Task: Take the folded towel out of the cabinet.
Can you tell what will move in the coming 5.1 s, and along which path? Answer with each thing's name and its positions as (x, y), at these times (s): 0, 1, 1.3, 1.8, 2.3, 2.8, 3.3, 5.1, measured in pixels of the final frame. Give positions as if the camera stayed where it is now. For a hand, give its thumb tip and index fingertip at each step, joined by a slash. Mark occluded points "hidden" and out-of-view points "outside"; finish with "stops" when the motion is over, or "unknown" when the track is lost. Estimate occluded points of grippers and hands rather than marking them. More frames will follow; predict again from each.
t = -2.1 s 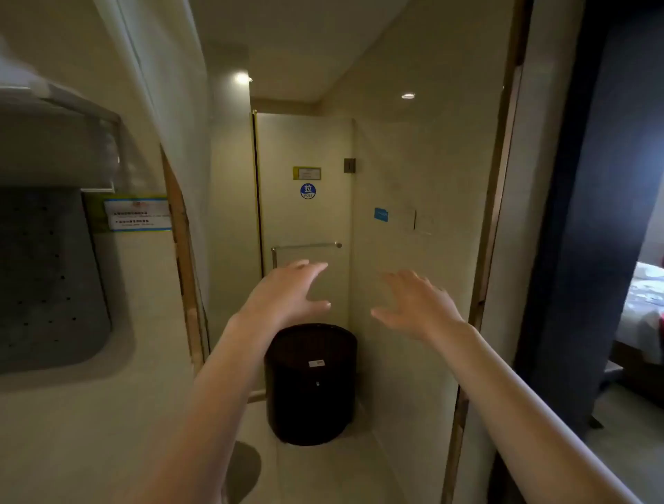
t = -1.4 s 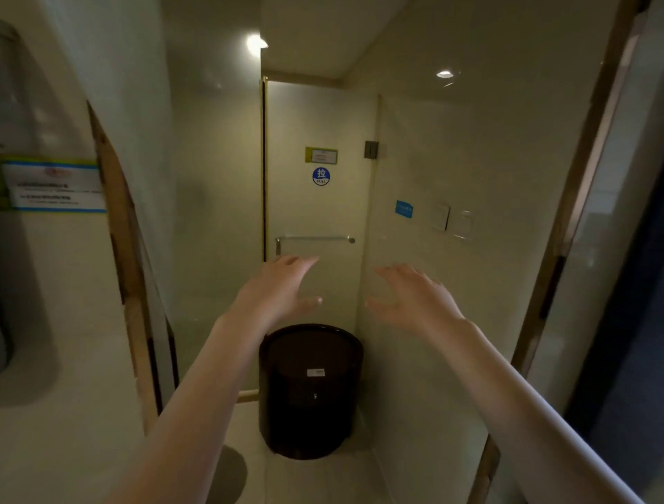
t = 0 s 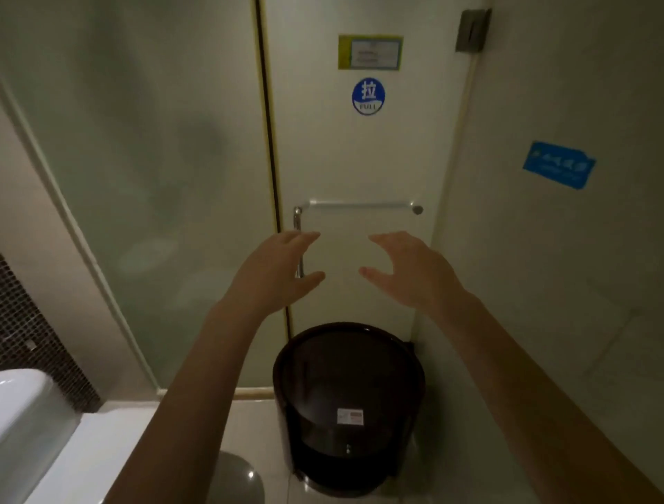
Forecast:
dark wooden drawer: (348, 447) (348, 447) (348, 447) (339, 442) (341, 452) (345, 491) outside (352, 481)
white hand towel: hidden hidden hidden hidden (346, 484) (346, 484) (346, 484) (349, 463)
left hand: (323, 270)/(317, 227) (327, 433)/(326, 405) (325, 438)/(325, 416) (320, 435)/(322, 416) (321, 431)/(322, 416) (319, 432)/(321, 417) (322, 434)/(323, 428) (333, 436)/(322, 450)
right hand: (361, 264)/(372, 228) (346, 431)/(353, 407) (347, 447)/(353, 438) (345, 446)/(348, 453) (347, 457)/(350, 468) (347, 503)/outside outside (356, 457)/(350, 464)

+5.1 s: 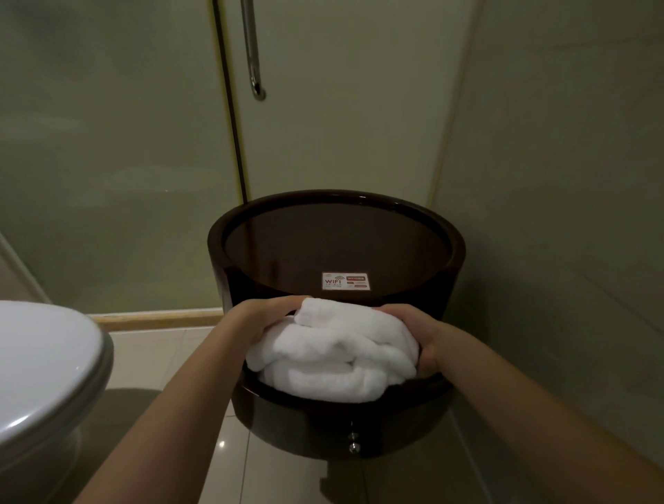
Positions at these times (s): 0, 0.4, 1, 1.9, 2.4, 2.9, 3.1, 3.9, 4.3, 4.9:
dark wooden drawer: (345, 421) (345, 421) (345, 421) (345, 421) (345, 421) (343, 404) (342, 404) (331, 351) (331, 339) (339, 339)
white hand towel: (353, 324) (357, 303) (350, 203) (352, 225) (358, 225) stops
thick folded white towel bundle: (324, 369) (324, 362) (329, 259) (335, 270) (326, 258) stops
left hand: (316, 297)/(296, 323) (315, 277)/(300, 293) (312, 196)/(281, 190) (315, 213)/(288, 216) (280, 260)/(277, 275) (294, 280)/(287, 275) (292, 283)/(285, 270) (286, 284)/(283, 270) (286, 285)/(282, 268) (273, 208)/(276, 232)
right hand: (364, 318)/(352, 338) (375, 295)/(361, 308) (366, 206)/(358, 211) (362, 222)/(371, 238) (361, 272)/(369, 258) (343, 416)/(341, 395) (344, 411)/(342, 395) (339, 331)/(348, 316) (340, 320)/(352, 310) (405, 213)/(406, 223)

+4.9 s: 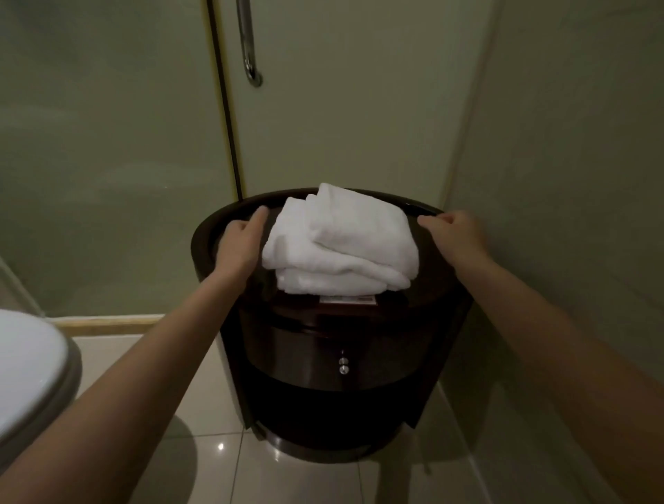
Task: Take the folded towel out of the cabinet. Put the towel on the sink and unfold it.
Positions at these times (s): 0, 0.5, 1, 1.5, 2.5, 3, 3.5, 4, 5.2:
white hand towel: (363, 229) (359, 223) (357, 213) (358, 154) hidden hidden hidden hidden hidden
thick folded white towel bundle: (327, 269) (336, 270) (333, 264) (326, 220) hidden hidden hidden hidden hidden
left hand: (262, 206)/(266, 235) (325, 212)/(309, 232) (318, 207)/(312, 219) (305, 147)/(305, 171) unknown
right hand: (419, 215)/(420, 227) (380, 229)/(369, 249) (378, 222)/(370, 239) (383, 162)/(375, 182) unknown

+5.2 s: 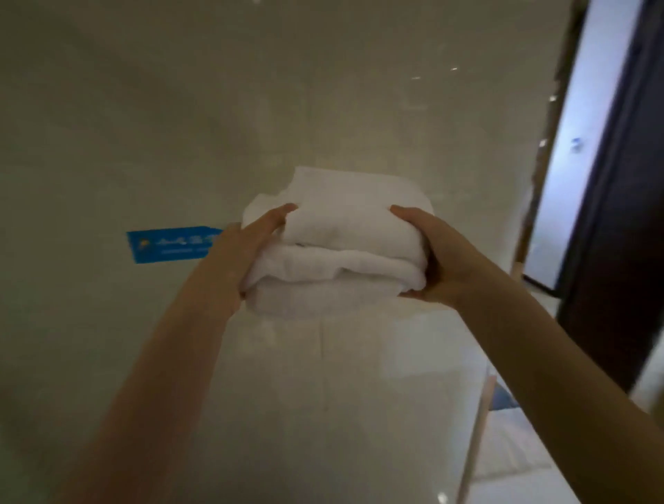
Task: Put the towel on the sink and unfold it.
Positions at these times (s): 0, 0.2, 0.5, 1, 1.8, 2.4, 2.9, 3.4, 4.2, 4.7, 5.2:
white hand towel: (355, 213) (478, 211) (660, 209) outside outside outside outside outside outside outside outside
thick folded white towel bundle: (330, 279) (446, 273) (606, 273) outside outside outside outside outside outside outside outside
left hand: (298, 205)/(293, 219) (425, 194)/(403, 211) (587, 192)/(562, 208) outside outside outside outside outside outside outside outside
right hand: (388, 212)/(375, 222) (523, 208)/(496, 220) outside outside outside outside outside outside outside outside outside

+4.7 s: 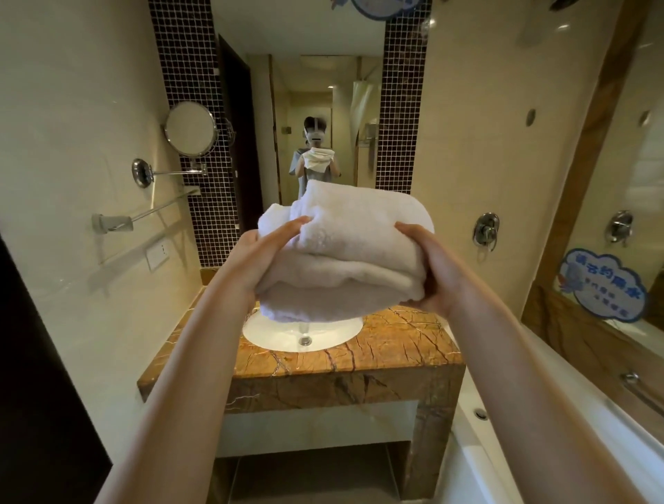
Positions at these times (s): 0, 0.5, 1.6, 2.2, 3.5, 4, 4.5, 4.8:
white hand towel: (361, 227) (330, 202) (342, 178) (343, 177) (386, 243) (388, 272) (389, 284) (390, 287)
thick folded white towel bundle: (337, 287) (302, 235) (332, 193) (326, 187) (377, 245) (379, 275) (380, 286) (381, 289)
left hand: (311, 216)/(295, 238) (291, 193)/(290, 209) (319, 169)/(317, 182) (321, 170)/(321, 179) (370, 243)/(365, 242) (373, 273)/(364, 271) (375, 286)/(365, 283) (375, 288)/(365, 285)
right hand: (390, 227)/(379, 243) (352, 203)/(350, 215) (357, 175)/(353, 188) (354, 177)/(351, 188) (395, 248)/(394, 250) (395, 277)/(395, 281) (397, 289)/(395, 291) (396, 289)/(399, 294)

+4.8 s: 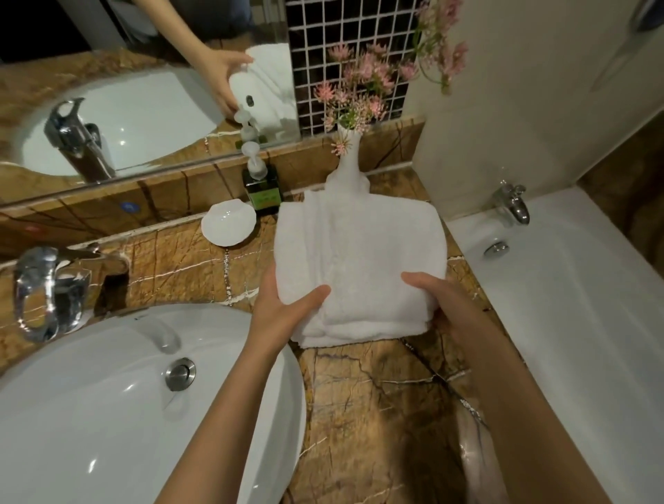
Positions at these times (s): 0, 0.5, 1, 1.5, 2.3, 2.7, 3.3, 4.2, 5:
white hand towel: (376, 260) (380, 261) (397, 237) outside outside outside outside outside outside
left hand: (330, 288)/(296, 254) (360, 262)/(322, 235) (358, 261)/(327, 217) outside/(250, 503) outside/(258, 489) outside/(231, 476) outside outside outside
right hand: (400, 276)/(401, 264) (414, 263)/(411, 256) (434, 241)/(442, 217) outside/(392, 459) (336, 472)/(353, 397) (351, 492)/(353, 487) outside outside outside

